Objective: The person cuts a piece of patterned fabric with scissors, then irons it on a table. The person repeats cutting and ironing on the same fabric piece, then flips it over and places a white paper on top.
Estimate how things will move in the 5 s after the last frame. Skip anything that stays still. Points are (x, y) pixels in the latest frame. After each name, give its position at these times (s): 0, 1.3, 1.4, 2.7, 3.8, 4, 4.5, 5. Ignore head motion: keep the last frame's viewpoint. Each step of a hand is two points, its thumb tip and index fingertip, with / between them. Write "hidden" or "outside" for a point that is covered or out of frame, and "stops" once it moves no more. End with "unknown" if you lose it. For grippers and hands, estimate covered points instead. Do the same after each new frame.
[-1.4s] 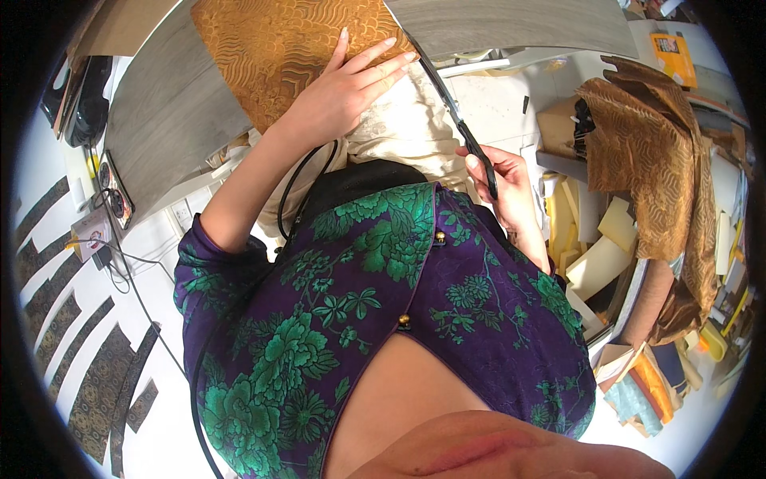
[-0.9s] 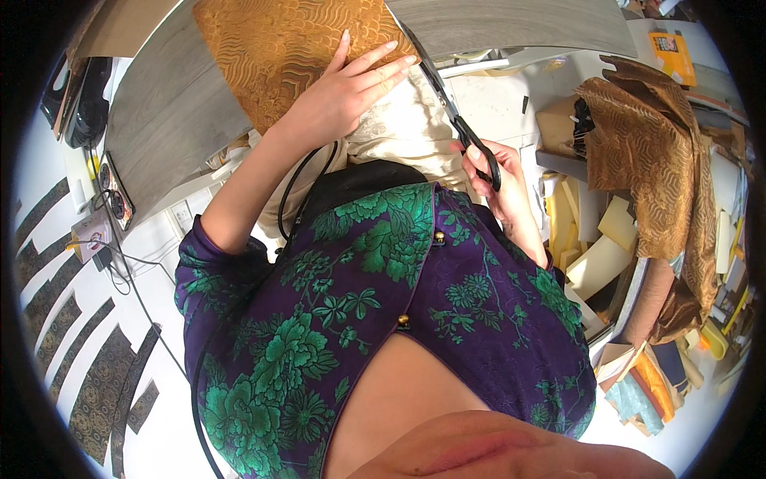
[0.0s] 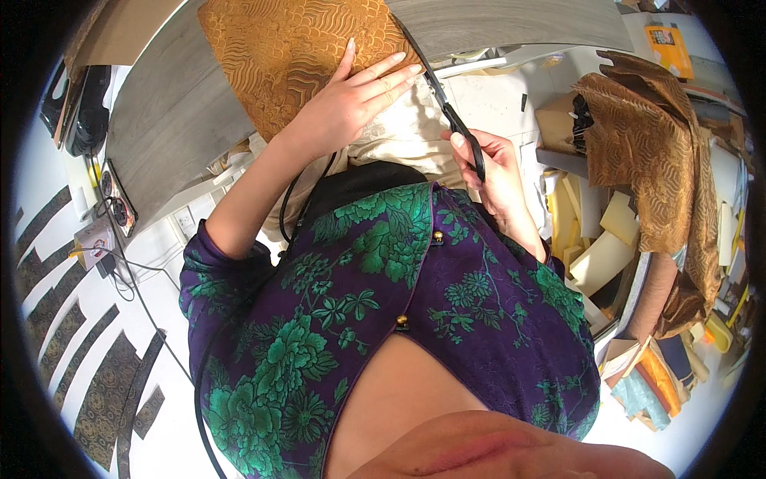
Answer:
gold patterned fabric piece with white backing: (302, 54) (314, 50) (310, 49) (297, 37) (338, 60) stops
black tailor scissors: (445, 105) (444, 82) (448, 79) (497, 53) outside outside outside outside
left hand: (376, 103)/(411, 81) (371, 117)/(418, 99) (367, 115)/(414, 98) (300, 75)/(308, 40) outside outside stops
right hand: (452, 138)/(441, 138) (450, 112)/(439, 115) (454, 111)/(441, 112) (490, 87)/(498, 67) (427, 0)/outside (428, 1)/(413, 2) (419, 7)/(403, 7) (414, 10)/(402, 7)

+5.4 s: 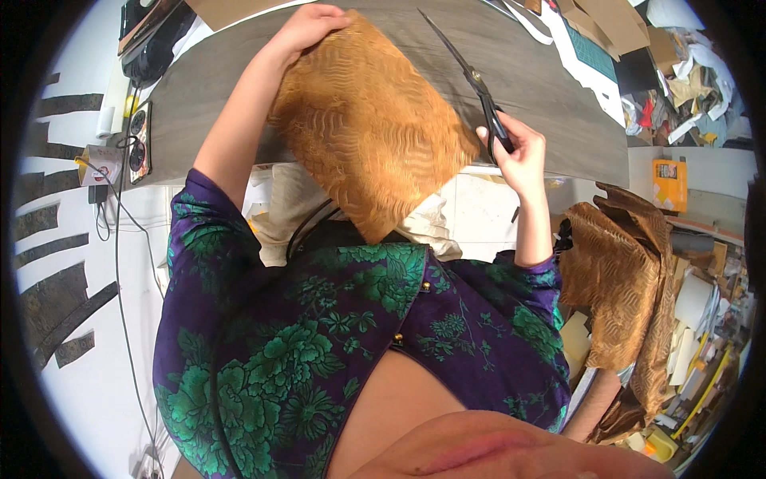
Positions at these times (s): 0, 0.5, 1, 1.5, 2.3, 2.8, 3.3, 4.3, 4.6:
gold patterned fabric piece with white backing: (369, 126) (317, 85) stops
black tailor scissors: (481, 91) (498, 134) (531, 113) (522, 112) (501, 109) stops
black and copper cordless iron: hidden hidden hidden (117, 41) (200, 37) (287, 51) (279, 58) (247, 83) (239, 104)
left hand: (345, 20)/(345, 23) (429, 70)/(429, 62) (225, 197)/(224, 228) (316, 109)/(314, 72) (322, 117)/(312, 83) (284, 129)/(278, 119) (287, 137)/(281, 130) (271, 141)/(259, 128) (226, 142)/(214, 138)
right hand: (480, 131)/(488, 112) (511, 187)/(522, 154) (532, 144)/(547, 133) outside unknown

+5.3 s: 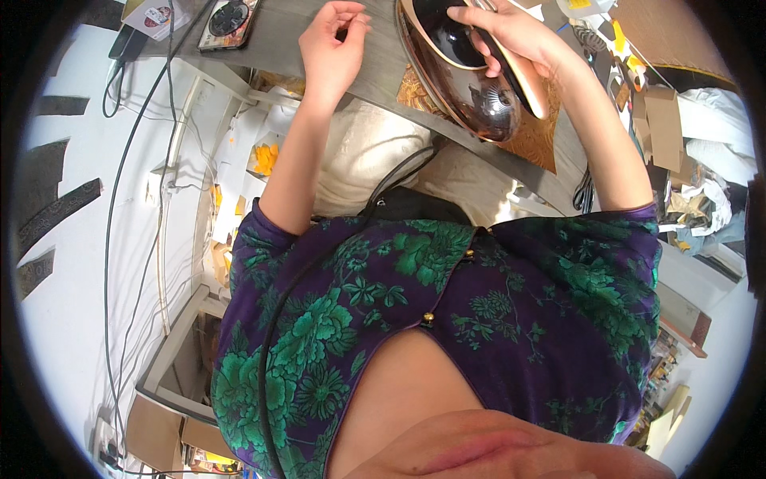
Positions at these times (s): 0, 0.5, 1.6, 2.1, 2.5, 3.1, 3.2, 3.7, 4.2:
black and copper cordless iron: (464, 66) (447, 79) (494, 104) (536, 139) (547, 125) (573, 93) (573, 92) (565, 118) (559, 114)
left hand: (357, 18)/(358, 11) (350, 17)/(351, 8) (406, 34)/(411, 24) (435, 81)/(447, 53) (443, 98)/(447, 57) (449, 115)/(458, 62) (447, 116)/(455, 61) (450, 117)/(453, 59) (453, 103)/(449, 36)
right hand: (449, 15)/(455, 12) (460, 82)/(456, 50) (489, 98)/(496, 76) (532, 137)/(542, 116) (543, 117)/(555, 102) (558, 48)/(584, 54) (557, 38)/(581, 45) (579, 74)/(575, 71) (551, 107)/(552, 78)

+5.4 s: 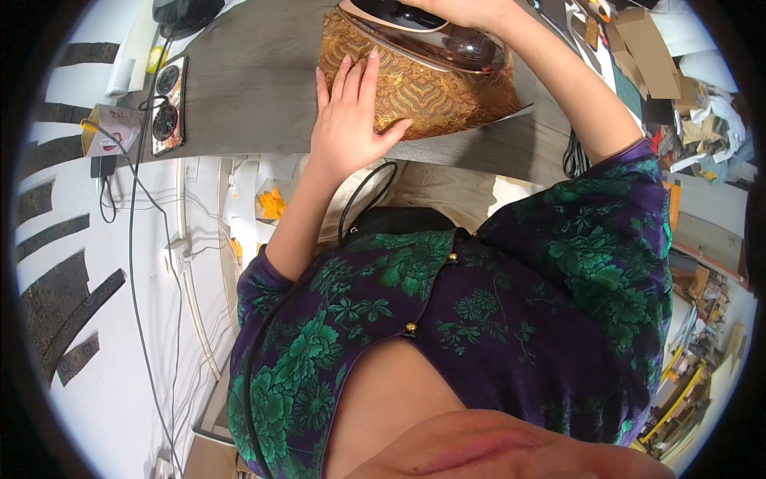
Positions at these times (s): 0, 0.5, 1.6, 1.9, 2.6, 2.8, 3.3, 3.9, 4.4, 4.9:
black and copper cordless iron: (425, 30) (403, 23) (369, 61) (362, 93) (455, 110) (478, 122) (475, 94) (479, 39) (495, 48) (491, 127)
left hand: (407, 120)/(374, 53) (408, 136)/(401, 99) (397, 163)/(396, 154) (347, 175)/(347, 175) (370, 78)/(384, 59) (371, 86)/(383, 64) (377, 93)/(372, 54) (418, 131)/(395, 65) (416, 129)/(392, 57) (396, 98)/(385, 59)
right hand: outside outside (352, 54)/(375, 17) (364, 90)/(369, 52) (466, 117)/(487, 82) (490, 123)/(497, 88) (476, 91)/(506, 65) (474, 10)/outside (496, 28)/(513, 7) (499, 132)/(518, 103)

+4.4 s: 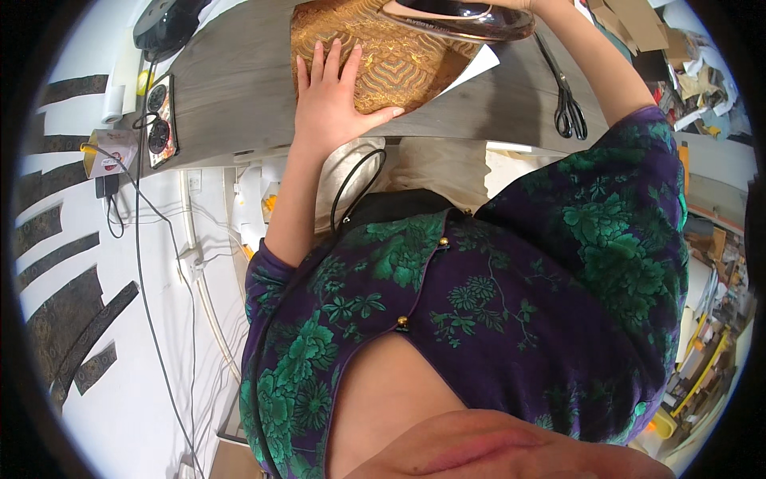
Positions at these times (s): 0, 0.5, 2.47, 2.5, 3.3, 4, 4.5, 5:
black and copper cordless iron: (457, 18) (464, 92) (377, 25) (378, 21) (350, 88) (429, 99) (433, 27) (468, 9)
left hand: (394, 110)/(357, 46) (369, 84)/(351, 49) (390, 153)/(393, 131) (390, 154)/(394, 131) (360, 157)/(365, 147) (333, 93)/(328, 60) (378, 108)/(345, 63) (384, 115)/(349, 65)
right hand: outside (473, 95)/(488, 64) (350, 12)/outside (351, 5)/outside (349, 92)/(356, 51) (440, 101)/(450, 65) (422, 11)/outside outside

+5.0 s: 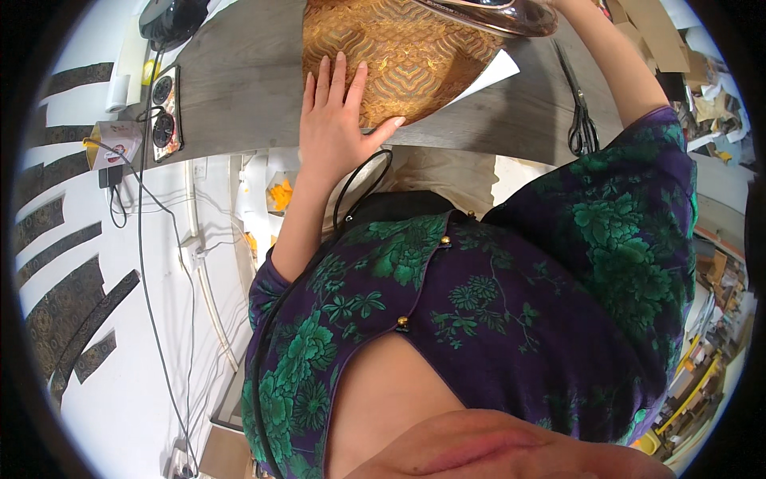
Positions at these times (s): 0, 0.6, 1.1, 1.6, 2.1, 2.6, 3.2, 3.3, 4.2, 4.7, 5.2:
gold patterned fabric piece with white backing: (401, 60) (401, 60) (401, 60) (401, 60) (401, 60) (418, 61) (420, 54) (412, 48) (413, 51) stops
black and copper cordless iron: (491, 14) (472, 84) (435, 40) outside outside outside stops
left hand: (396, 118)/(365, 64) (380, 109)/(354, 63) (400, 114)/(365, 67) (431, 132)/(397, 73) (438, 144)/(414, 84) (414, 121)/(384, 69) (419, 110)/(401, 62) (451, 117)/(452, 80) (492, 92)/(494, 94) (491, 96)/(494, 96) (487, 63)/(489, 66)
right hand: outside (480, 85)/(497, 55) (473, 47)/outside unknown

